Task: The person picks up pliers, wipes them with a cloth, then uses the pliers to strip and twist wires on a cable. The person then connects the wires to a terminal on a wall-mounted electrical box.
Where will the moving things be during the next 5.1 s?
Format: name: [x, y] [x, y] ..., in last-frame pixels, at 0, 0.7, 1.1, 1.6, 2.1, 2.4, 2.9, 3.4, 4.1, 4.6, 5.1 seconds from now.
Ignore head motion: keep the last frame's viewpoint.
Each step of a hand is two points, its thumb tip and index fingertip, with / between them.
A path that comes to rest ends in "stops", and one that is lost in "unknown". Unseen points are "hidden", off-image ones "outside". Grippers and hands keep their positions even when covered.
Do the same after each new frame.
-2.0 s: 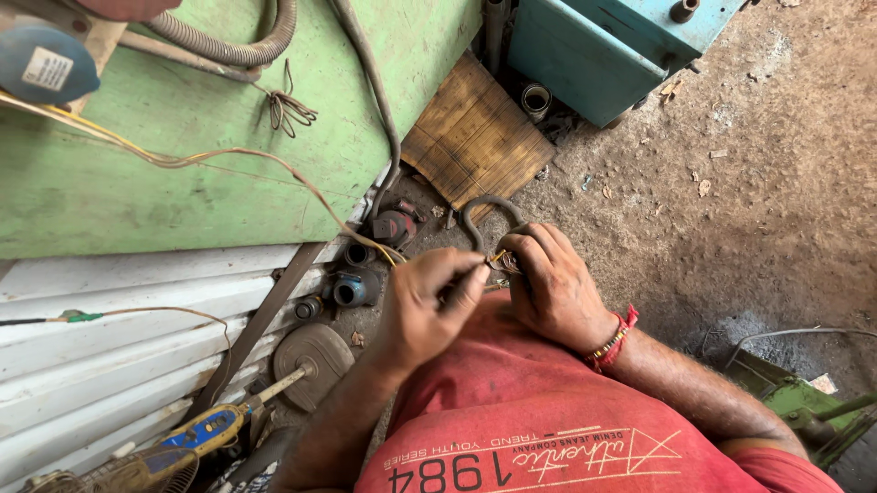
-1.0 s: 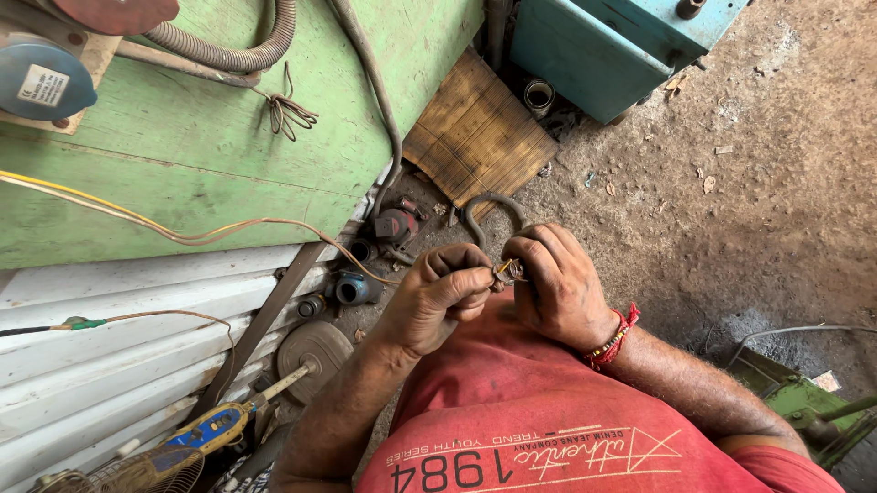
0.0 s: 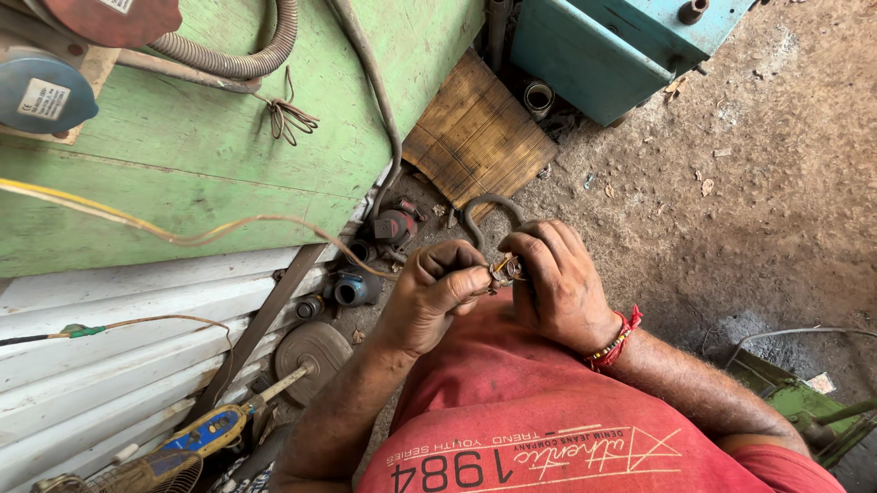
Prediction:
small metal wire-stripping pliers: [511, 270] [508, 266] [517, 274] [514, 276] [518, 278] [518, 282] [527, 326] [532, 294] [539, 249] [542, 185] [642, 45]
yellow and white twin wire: [326, 236] [331, 208] [336, 219] [334, 228] [341, 235] [344, 243] [363, 256] [368, 271] [346, 264] [326, 261] [414, 218]
left hand: [481, 277]/[478, 281] [491, 282]/[483, 270] [490, 284]/[481, 293] [495, 288]/[489, 296] [498, 286]/[491, 288] [500, 288]/[493, 287] [508, 339]/[501, 341] [447, 354]/[444, 389] [453, 295]/[454, 300] [443, 282]/[438, 296] [426, 222]/[429, 221]
right hand: [523, 272]/[507, 242] [523, 281]/[506, 248] [526, 277]/[511, 249] [532, 297]/[510, 260] [535, 308]/[497, 249] [530, 301]/[514, 261] [530, 346]/[529, 317] [553, 369]/[548, 351] [533, 273]/[516, 255] [562, 183]/[563, 183] [652, 34]/[639, 47]

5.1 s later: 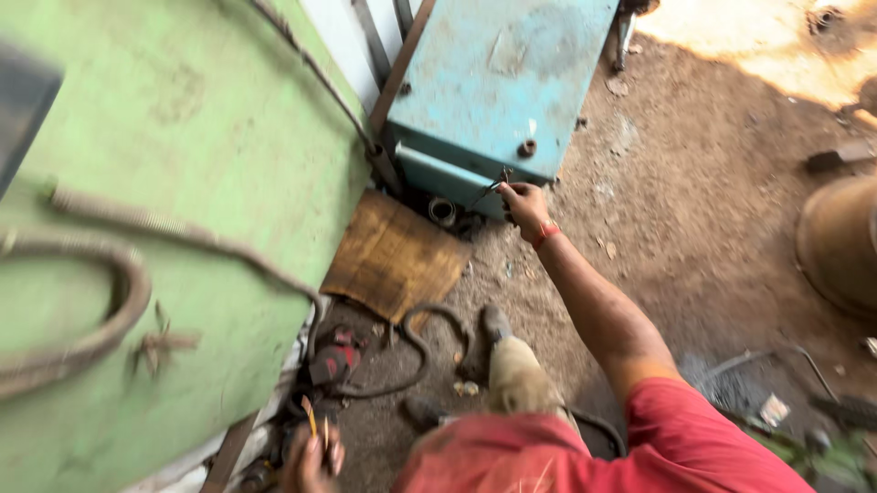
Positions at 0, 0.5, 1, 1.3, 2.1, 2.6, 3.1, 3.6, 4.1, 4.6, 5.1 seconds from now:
small metal wire-stripping pliers: [495, 188] [490, 122] stops
yellow and white twin wire: [311, 418] [313, 398] [171, 444] outside [151, 424] [160, 414] [158, 427] [142, 432] [158, 428] [159, 419] [157, 419]
left hand: [324, 419]/[329, 414] [329, 395]/[333, 386] [298, 383]/[300, 365] [244, 441]/[242, 423] [231, 451]/[252, 438] [242, 449]/[268, 458] [236, 461]/[246, 459] [227, 470]/[246, 473] [249, 460]/[246, 450] [246, 448]/[243, 446] [259, 441]/[256, 444]
right hand: [498, 182]/[492, 190] [440, 235]/[437, 232] [314, 384]/[303, 362] [276, 433]/[270, 419] [256, 428]/[227, 418] [271, 438]/[240, 432] [284, 440]/[271, 412] [271, 456]/[241, 446] [273, 442]/[278, 435] [267, 434]/[253, 422] [274, 407]/[273, 408]

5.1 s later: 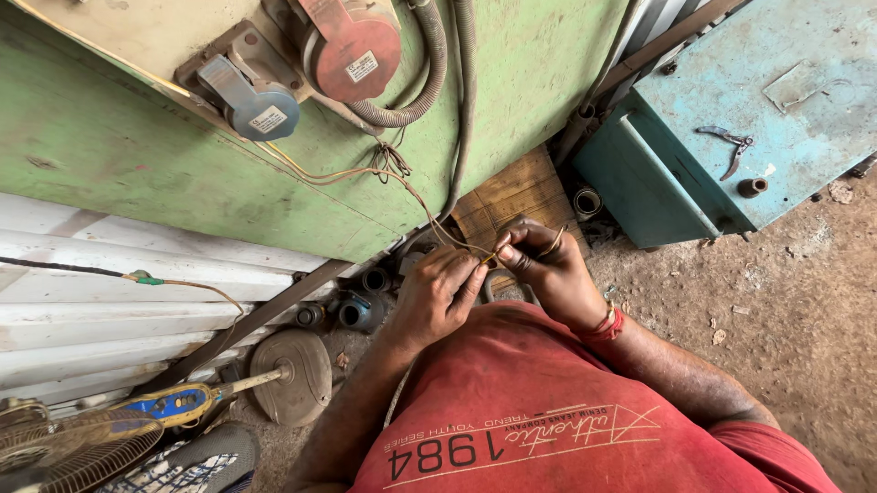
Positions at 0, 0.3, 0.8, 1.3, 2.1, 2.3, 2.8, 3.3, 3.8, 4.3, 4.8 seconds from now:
yellow and white twin wire: [422, 203] [405, 196] [401, 183] [406, 191] [391, 217] [386, 213] [316, 234] [336, 232] [330, 212] [377, 223] [378, 226]
left hand: [483, 267]/[476, 269] [485, 267]/[477, 266] [484, 265]/[478, 253] [492, 257]/[484, 251] [495, 265]/[488, 264] [465, 254]/[470, 255] [393, 262]/[403, 245] [415, 286]/[419, 275] [432, 290]/[430, 284] outside outside
right hand: [501, 251]/[499, 252] [502, 244]/[497, 242] [501, 237]/[493, 235] [505, 232]/[502, 225] [474, 231]/[459, 197] [459, 258]/[445, 217] [435, 272]/[432, 253] [432, 288]/[430, 271] [446, 288]/[448, 273] [460, 252]/[456, 242] [449, 262]/[447, 255]

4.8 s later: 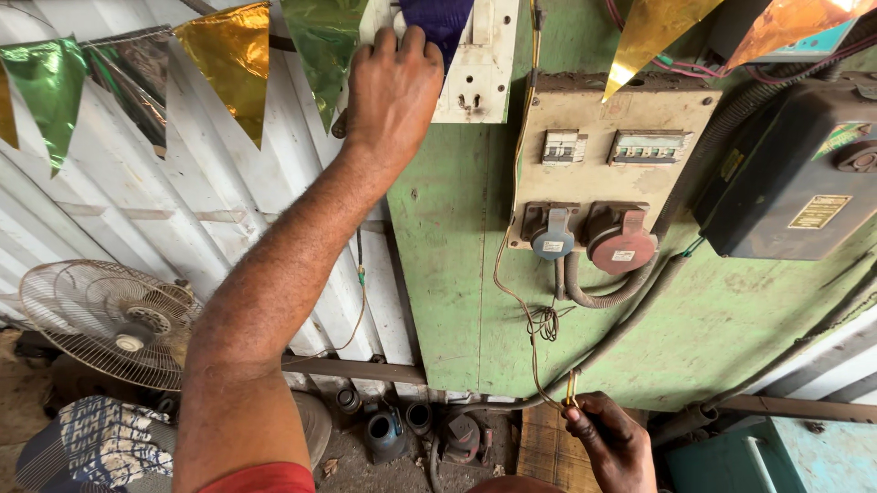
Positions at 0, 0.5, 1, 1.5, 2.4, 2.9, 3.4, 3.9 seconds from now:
yellow and white twin wire: [533, 349] [539, 348] [543, 346] [542, 347] [539, 344] [537, 349] [550, 356] [546, 353]
left hand: [409, 83]/[413, 66] [432, 72]/[435, 57] [388, 56]/[389, 45] [380, 52]/[387, 37] [370, 43]/[373, 56] [409, 77]/[410, 80] [452, 63]/[446, 67] [343, 125]/[345, 114]
right hand: [571, 413]/[569, 408] [579, 394]/[582, 388] [581, 394]/[579, 389] [578, 398]/[575, 390] [576, 397]/[572, 389] [572, 389]/[571, 382] [576, 373]/[576, 367] [581, 399]/[582, 392]

